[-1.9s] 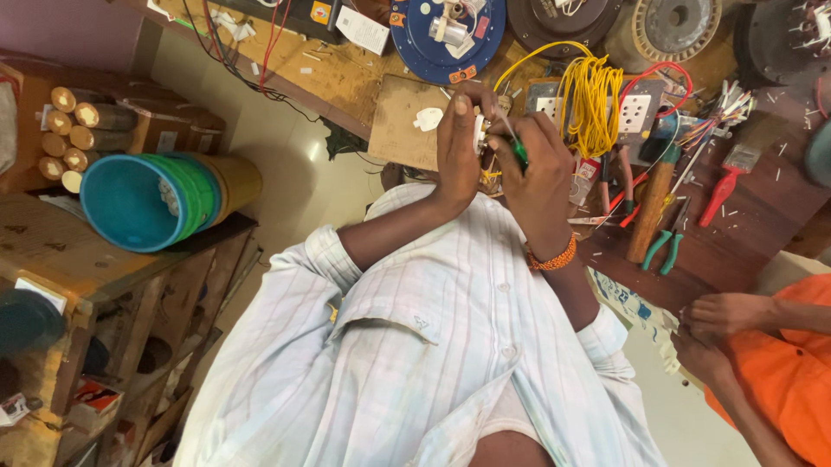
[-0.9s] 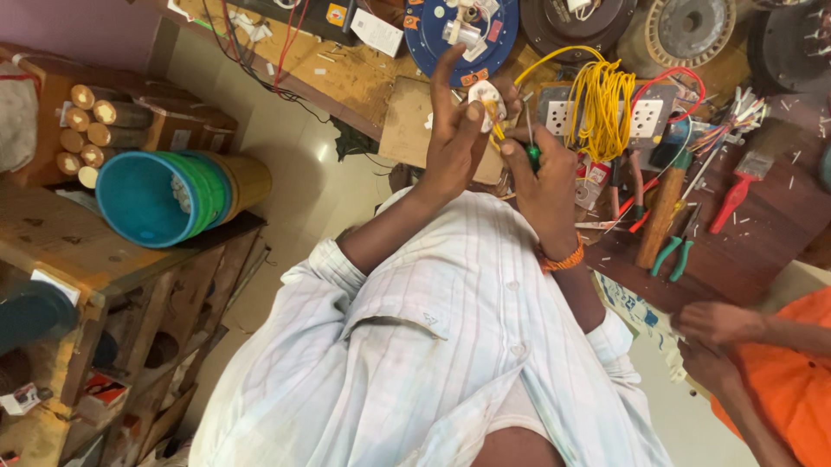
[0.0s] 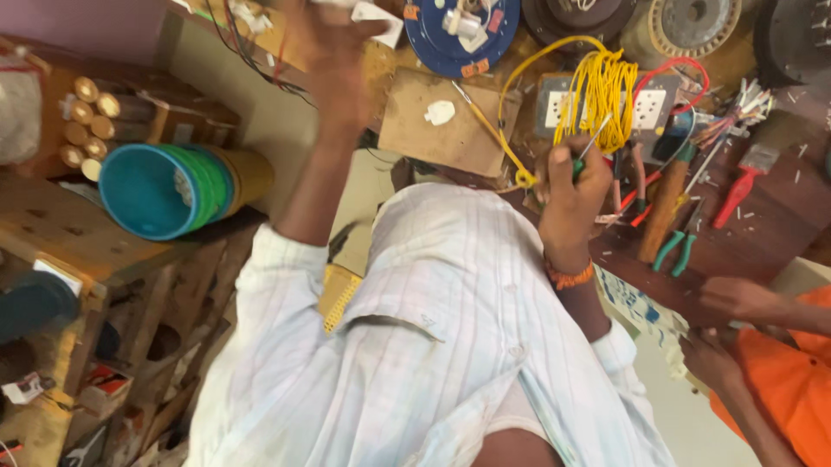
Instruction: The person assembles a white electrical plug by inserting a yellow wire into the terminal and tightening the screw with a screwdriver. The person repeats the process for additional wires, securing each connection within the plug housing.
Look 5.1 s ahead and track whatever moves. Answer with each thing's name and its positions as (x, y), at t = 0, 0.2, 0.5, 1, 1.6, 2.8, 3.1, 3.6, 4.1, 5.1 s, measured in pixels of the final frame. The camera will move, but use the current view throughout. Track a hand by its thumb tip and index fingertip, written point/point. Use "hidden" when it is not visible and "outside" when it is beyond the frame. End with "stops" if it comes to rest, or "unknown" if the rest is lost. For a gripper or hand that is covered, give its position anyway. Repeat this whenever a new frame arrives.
short green-handled screwdriver: (579, 161) (578, 165) (619, 169) (555, 161) (573, 138) (551, 155) (544, 148) (544, 151) (553, 147) (541, 157)
left hand: (377, 32)/outside (503, 99)/(479, 38) (513, 106)/(516, 69) (517, 122)/(526, 107) (519, 127)/(515, 120) (516, 139)/(515, 141) (509, 117)/(517, 117) (508, 134)/(510, 134) (493, 123)/(506, 103) (498, 126)/(516, 124)
right hand: (552, 148)/(548, 159) (561, 146)/(557, 155) (602, 149)/(594, 152) (533, 149)/(531, 151) (552, 121)/(552, 115) (517, 143)/(520, 152) (516, 135)/(515, 141) (515, 143)/(515, 153) (524, 133)/(528, 137) (515, 145)/(517, 150)

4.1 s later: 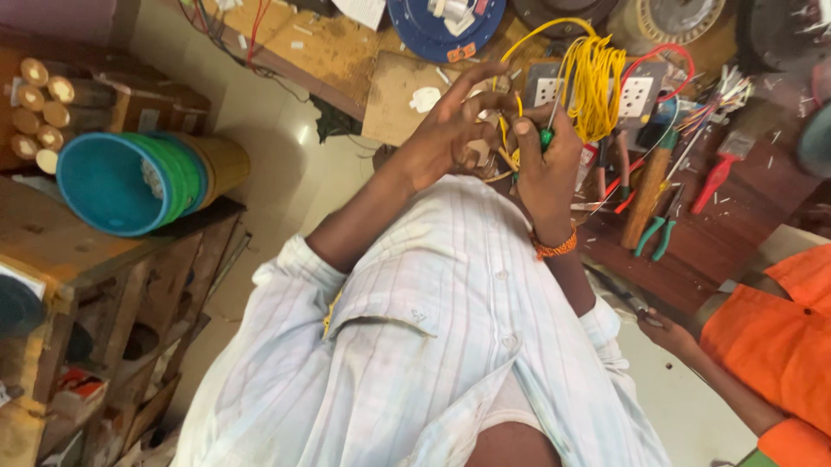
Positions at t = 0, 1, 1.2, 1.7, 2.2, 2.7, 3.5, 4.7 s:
short green-handled screwdriver: (547, 135) (534, 145) (533, 144) (539, 135) (530, 144) (547, 136) (598, 157) (524, 135)
small white plastic sleeve: (412, 104) (412, 104) (412, 104) (412, 104) (412, 104) (412, 104) hidden (477, 98)
left hand: (485, 110)/(498, 89) (490, 113)/(508, 111) (498, 117)/(504, 113) (502, 104)/(513, 100) (493, 108)/(508, 109) (503, 118)/(511, 108) (424, 104)/(433, 93) (469, 105)/(481, 90)
right hand: (517, 121)/(520, 125) (508, 133)/(509, 139) (508, 132)/(509, 136) (513, 126)/(515, 126) (500, 140)/(510, 138) (519, 126)/(527, 126) (579, 135)/(584, 142) (496, 120)/(502, 114)

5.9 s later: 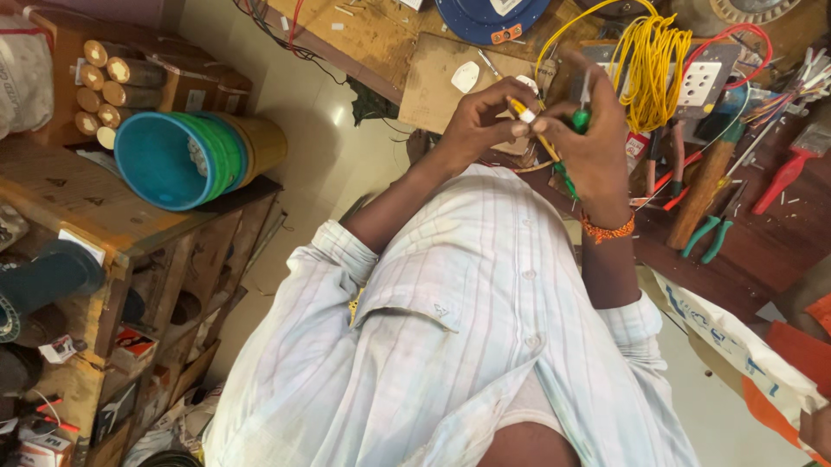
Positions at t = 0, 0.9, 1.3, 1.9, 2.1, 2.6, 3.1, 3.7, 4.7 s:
white electrical plug body: (526, 83) (526, 83) (526, 83) hidden hidden hidden hidden (522, 91) (516, 118)
short green-handled screwdriver: (582, 117) (582, 147) (595, 137) (580, 136) (568, 142) (573, 142) (606, 146) (583, 159) (585, 126)
coiled yellow wire: (651, 71) (642, 75) (644, 75) (643, 71) (645, 71) (648, 77) (642, 93) (643, 88) (647, 71)
left hand: (527, 129)/(533, 109) (543, 122)/(554, 114) (544, 112)/(562, 96) (535, 99)/(538, 102) (509, 78)/(549, 82) (539, 103)/(548, 103) (537, 90)/(546, 70) (516, 103)/(537, 67) (547, 125)/(554, 112)
right hand: (536, 123)/(567, 61) (551, 132)/(555, 122) (573, 114)/(573, 118) (551, 121)/(556, 122) (541, 129)/(541, 134) (547, 129)/(544, 136) (582, 123)/(584, 127) (563, 144)/(565, 149) (569, 104)/(571, 107)

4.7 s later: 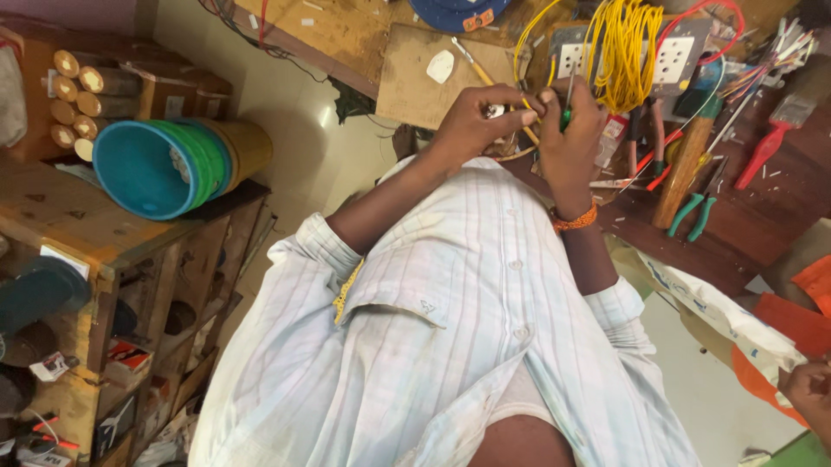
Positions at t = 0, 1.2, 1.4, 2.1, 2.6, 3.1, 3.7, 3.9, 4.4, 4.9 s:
white electrical plug body: (496, 112) (483, 94) (505, 75) (510, 77) (510, 80) (515, 83) (511, 81) (520, 95) (532, 80) (517, 80)
short green-handled screwdriver: (566, 115) (571, 127) (581, 134) (575, 136) (576, 138) (584, 136) (580, 127) (574, 126) (568, 118) (587, 109)
coiled yellow wire: (625, 56) (618, 56) (619, 49) (614, 52) (623, 47) (619, 49) (620, 49) (616, 46) (608, 62) (609, 47)
left hand: (528, 116)/(534, 103) (512, 99)/(515, 60) (498, 97)/(491, 33) (495, 80)/(513, 43) (503, 95)/(517, 47) (506, 114)/(511, 37) (498, 101)/(516, 43) (509, 121)/(526, 56) (527, 126)/(532, 51) (530, 114)/(520, 46)
right hand: (548, 94)/(551, 97) (543, 104)/(552, 97) (555, 109)/(560, 107) (542, 118)/(548, 115) (540, 125)/(543, 123) (543, 123)/(549, 117) (535, 118)/(544, 123) (531, 118)/(540, 123) (543, 104)/(549, 110) (574, 90)/(559, 93)

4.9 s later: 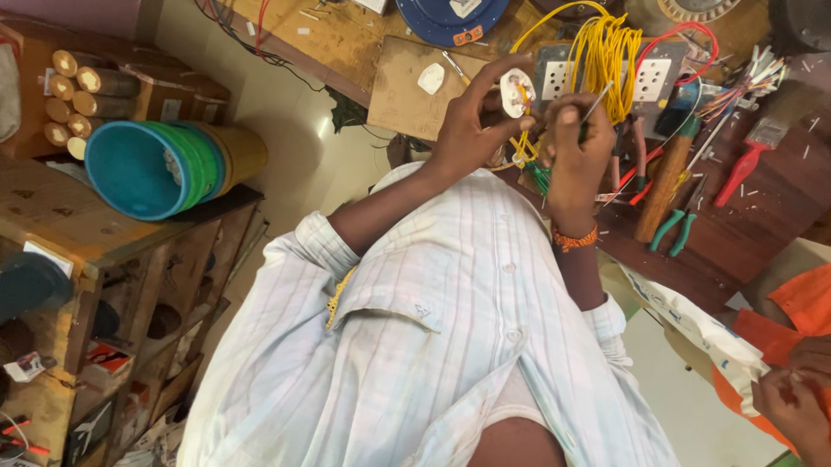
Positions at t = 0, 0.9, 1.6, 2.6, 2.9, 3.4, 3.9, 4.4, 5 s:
white electrical plug body: (515, 93) (522, 121) (519, 121) (536, 130) (538, 131) (518, 122) (524, 128) (509, 137) (492, 140)
short green-handled screwdriver: (583, 123) (573, 140) (563, 139) (583, 134) (606, 128) (571, 132) (584, 136) (559, 130) (541, 138)
left hand: (528, 127)/(519, 60) (528, 155)/(542, 86) (522, 160)/(541, 88) (536, 158)/(553, 115) (538, 158)/(556, 116) (531, 150)/(530, 107) (532, 152)/(535, 112) (507, 123)/(519, 112) (506, 125)/(498, 118)
right hand: (571, 105)/(556, 107) (544, 124)/(546, 106) (537, 128)/(533, 115) (562, 117)/(566, 119) (580, 105)/(582, 103) (533, 122)/(557, 87) (552, 124)/(609, 82) (524, 124)/(584, 43) (500, 130)/(512, 120)

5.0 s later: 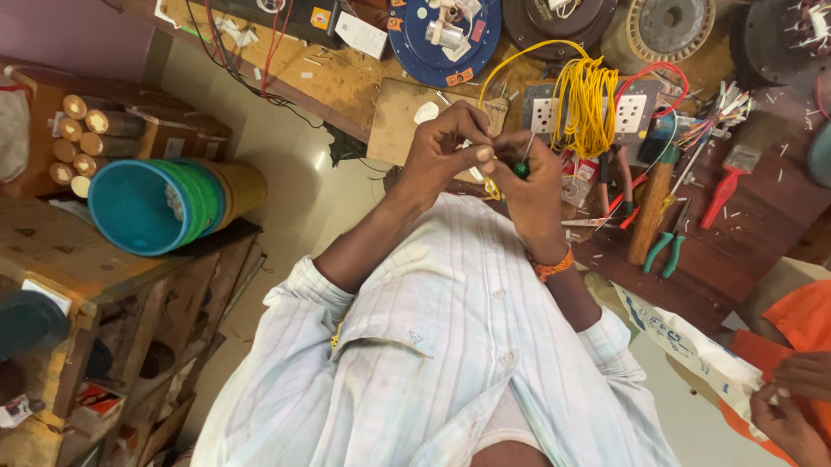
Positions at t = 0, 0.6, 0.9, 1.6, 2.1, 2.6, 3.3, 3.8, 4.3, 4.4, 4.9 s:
white electrical plug body: (476, 169) (493, 140) (505, 136) (498, 127) (495, 127) (489, 124) (500, 141) (490, 136) (487, 132) stops
short green-handled screwdriver: (522, 166) (535, 158) (542, 169) (533, 166) (532, 164) (521, 170) (529, 181) (509, 174) (497, 151) stops
left hand: (489, 155)/(481, 149) (499, 173)/(482, 94) (504, 165)/(510, 109) (492, 146)/(493, 99) (493, 143)/(490, 131) (486, 141)/(488, 139) (488, 159)/(492, 116) (480, 154)/(482, 118) (477, 145)/(479, 114) stops
right hand: (484, 160)/(494, 150) (512, 138)/(515, 128) (520, 141)/(527, 132) (522, 139)/(519, 138) (517, 142)/(511, 133) (505, 145)/(505, 132) (510, 155)/(513, 145) (499, 156)/(496, 145) (501, 152)/(501, 146) (497, 151)/(498, 145) (494, 150)/(488, 140)

